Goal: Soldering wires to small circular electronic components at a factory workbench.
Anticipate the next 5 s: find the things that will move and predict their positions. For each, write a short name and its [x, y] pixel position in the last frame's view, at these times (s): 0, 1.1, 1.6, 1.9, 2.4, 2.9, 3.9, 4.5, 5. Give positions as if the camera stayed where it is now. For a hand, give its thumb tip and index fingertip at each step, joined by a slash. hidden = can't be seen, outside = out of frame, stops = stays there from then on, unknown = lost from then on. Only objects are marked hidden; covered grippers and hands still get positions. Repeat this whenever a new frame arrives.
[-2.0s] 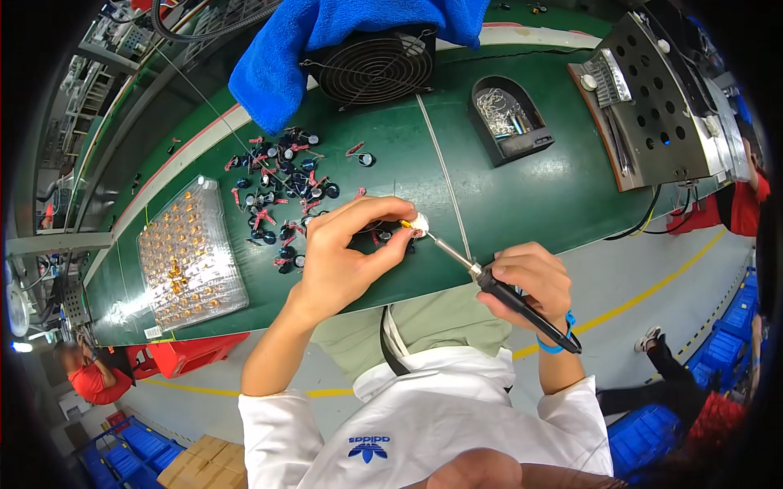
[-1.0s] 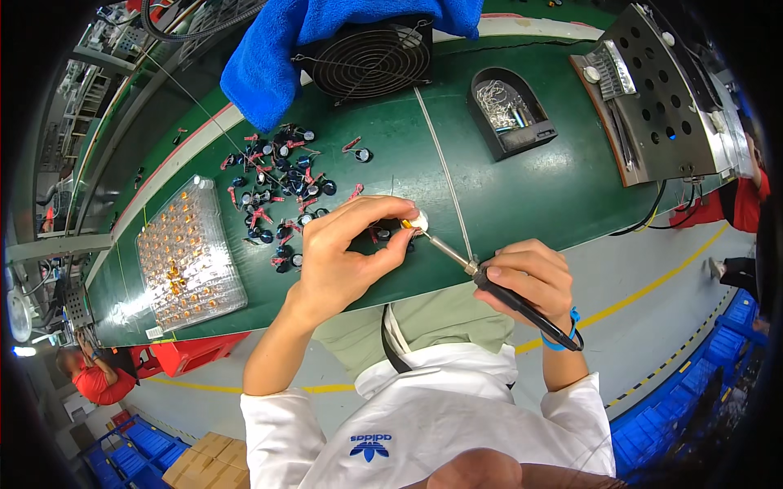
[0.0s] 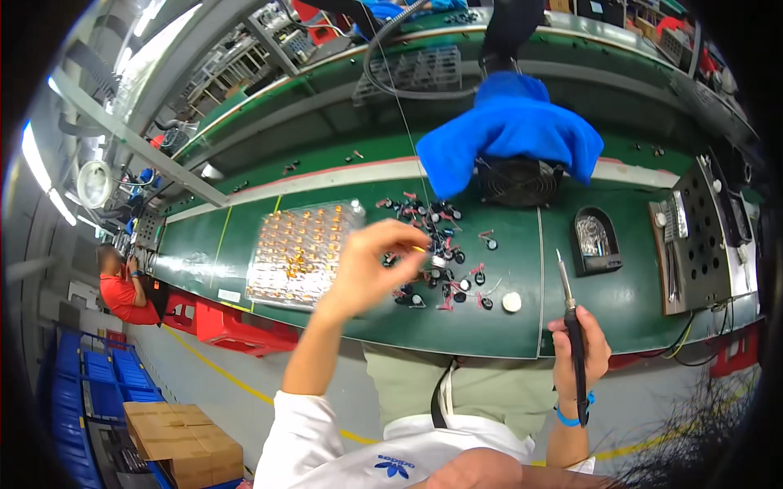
black-handled soldering iron: [573, 328] [560, 327] [533, 321] [540, 321] [546, 322] [561, 345] [548, 364] stops
round black component with pink board: hidden [490, 296] [507, 305] [504, 312] stops
small yellow component: hidden hidden hidden hidden hidden [487, 279] [503, 299] stops
left hand: [418, 257]/[424, 243] [477, 302]/[480, 297] [491, 329]/[500, 314] [344, 260]/[348, 246] [330, 252]/[329, 241] [478, 284]/[484, 276] [490, 302]/[498, 294] stops
right hand: [555, 332]/[579, 305] [537, 321]/[539, 314] [517, 332]/[512, 317] [517, 324]/[518, 319] [524, 321]/[526, 313] [533, 359]/[549, 325] [528, 356]/[545, 342] stops

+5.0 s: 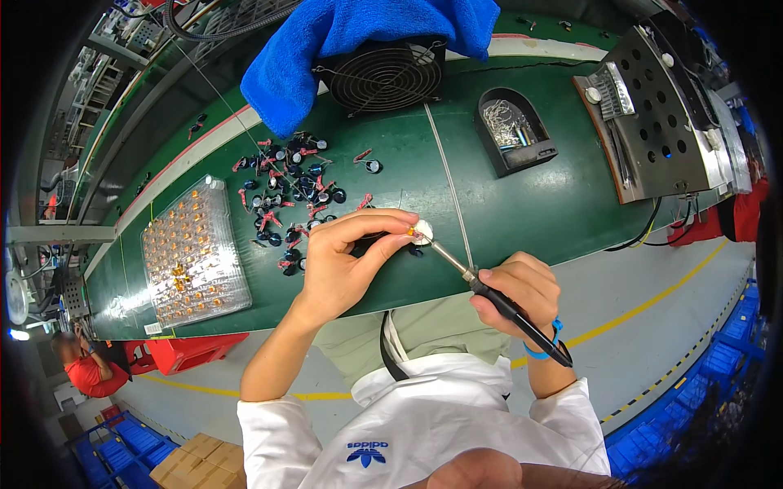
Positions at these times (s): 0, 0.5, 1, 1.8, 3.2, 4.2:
black-handled soldering iron: [495, 297] [499, 296] [522, 258] [480, 259] [432, 247] [471, 246]
round black component with pink board: [416, 249] [416, 249] [360, 232] hidden hidden hidden
round black component with pink board: hidden hidden hidden hidden [386, 232] [416, 248]
left hand: [402, 238]/[407, 227] [403, 237]/[408, 226] [339, 228]/[343, 217] [204, 119]/[206, 112] [376, 221]/[377, 202] [187, 263]/[181, 251]
right hand: [469, 295]/[484, 274] [471, 296]/[488, 273] [497, 277]/[512, 223] [443, 253]/[470, 215] [412, 264]/[408, 242] [441, 248]/[438, 239]

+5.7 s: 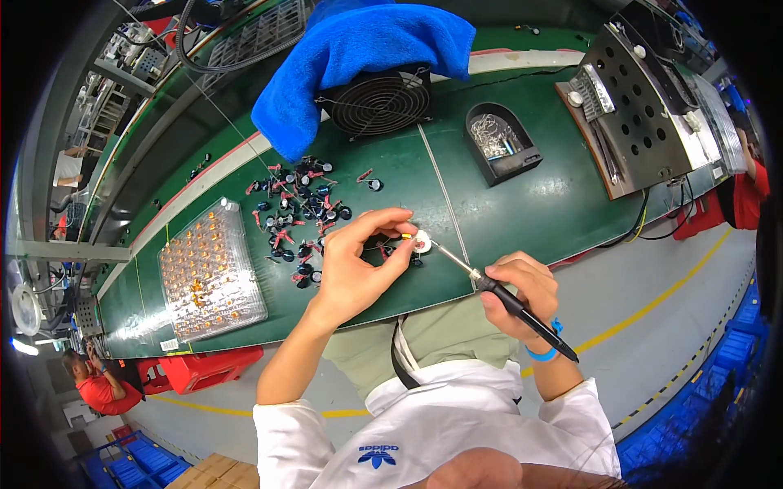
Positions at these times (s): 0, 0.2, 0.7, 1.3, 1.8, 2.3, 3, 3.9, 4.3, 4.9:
black-handled soldering iron: [502, 295] [498, 296] [493, 296] [501, 293] [499, 294] [498, 296] [536, 216] [501, 239] [497, 231] [497, 248]
round black component with pink board: [417, 259] [417, 259] [417, 259] [417, 259] [417, 259] [417, 259] [361, 240] hidden hidden hidden
left hand: [407, 244]/[407, 215] [407, 246]/[405, 215] [406, 246]/[408, 217] [406, 247]/[406, 216] [405, 250]/[406, 218] [405, 249]/[409, 219] [339, 233]/[340, 212] [230, 138]/[226, 131] [238, 140]/[236, 131] [388, 262]/[398, 251]
right hand: [478, 293]/[490, 266] [471, 292]/[484, 269] [467, 295]/[478, 272] [476, 295]/[491, 267] [473, 297]/[488, 273] [472, 299]/[485, 275] [519, 203]/[524, 170] [477, 223]/[485, 192] [475, 223]/[483, 191] [476, 250]/[485, 215]

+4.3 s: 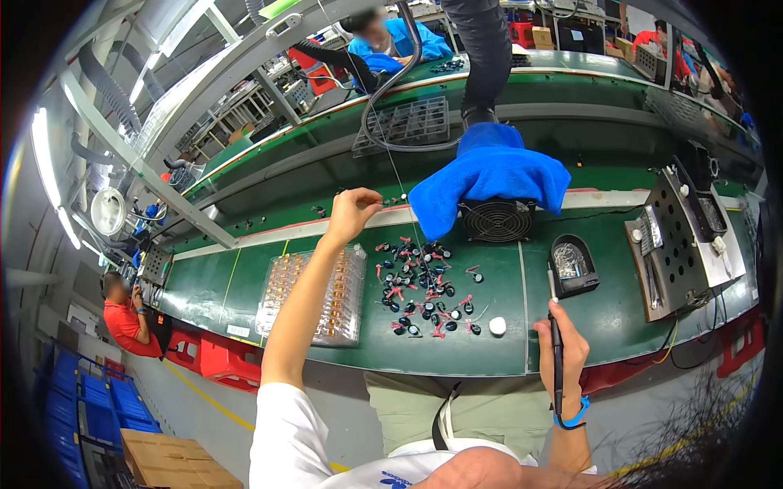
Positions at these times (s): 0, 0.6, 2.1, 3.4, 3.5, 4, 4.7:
black-handled soldering iron: [555, 333] [552, 342] [538, 344] [529, 389] [529, 389] [528, 389] [536, 386]
left hand: [378, 205]/[378, 198] [471, 335]/[481, 329] [329, 291]/[326, 278] [486, 330]/[493, 318] stops
right hand: [541, 324]/[553, 300] [536, 342]/[549, 316] [515, 346]/[519, 332] [515, 386]/[529, 366] [514, 386]/[530, 367] [512, 385]/[528, 368] [519, 386]/[537, 367]

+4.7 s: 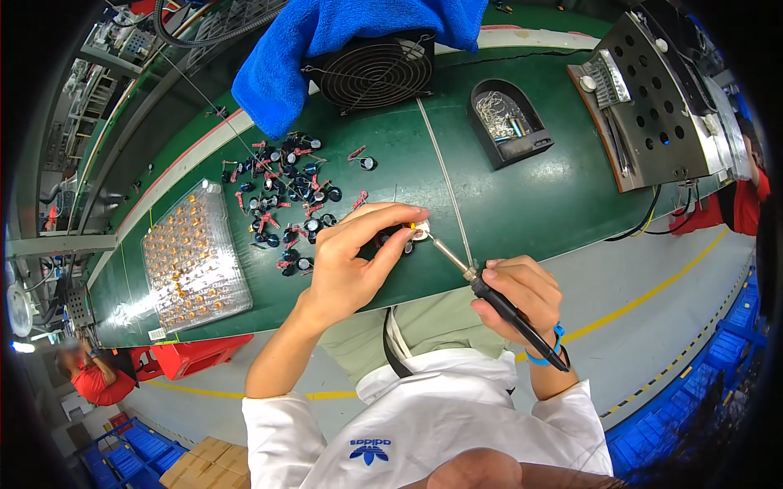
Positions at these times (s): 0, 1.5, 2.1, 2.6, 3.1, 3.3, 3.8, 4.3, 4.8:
black-handled soldering iron: [493, 298] [510, 236] [504, 231] [499, 236] [494, 235] [485, 239] [477, 230] [480, 230] [500, 269]
round black component with pink board: [409, 247] [271, 195] hidden hidden hidden hidden hidden hidden hidden
small yellow component: [412, 225] [250, 181] hidden hidden hidden hidden hidden hidden hidden
round black component with pink board: hidden hidden hidden hidden [399, 245] [415, 240] [427, 240] [422, 239] [415, 243]
left hand: [404, 233]/[413, 212] [250, 186]/[251, 167] [224, 97]/[226, 90] [240, 96]/[239, 95] [386, 238]/[394, 231] [407, 227]/[415, 208] [279, 242]/[272, 226] [184, 269]/[179, 257] [361, 214]/[363, 196]
right hand: [470, 300]/[488, 273] [487, 242]/[501, 191] [477, 230]/[489, 191] [470, 230]/[484, 196] [459, 238]/[460, 218] [451, 241]/[452, 231] [454, 237]/[443, 228] [449, 239]/[449, 228] [475, 293]/[482, 234]

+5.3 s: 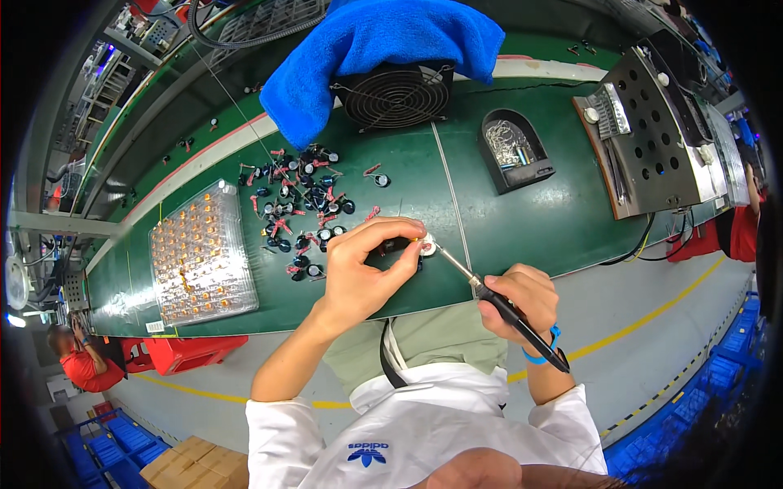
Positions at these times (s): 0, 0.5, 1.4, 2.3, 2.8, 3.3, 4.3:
black-handled soldering iron: [497, 302] [495, 305] [496, 304] [501, 304] [499, 304] [498, 306] [541, 233]
round black component with pink board: [418, 263] [418, 263] [418, 263] [418, 263] [418, 263] [418, 263] [365, 238]
small yellow component: [422, 238] [421, 240] [414, 241] [413, 242] [415, 241] [415, 244] [328, 225]
left hand: [413, 247]/[416, 231] [413, 247]/[417, 233] [411, 251]/[411, 217] [412, 248]/[414, 217] [411, 250]/[412, 216] [411, 251]/[414, 218] [329, 230]/[327, 211]
right hand: [475, 297]/[488, 277] [473, 301]/[486, 280] [473, 303]/[487, 281] [479, 303]/[491, 281] [473, 303]/[486, 279] [472, 303]/[485, 280] [517, 229]/[533, 194]

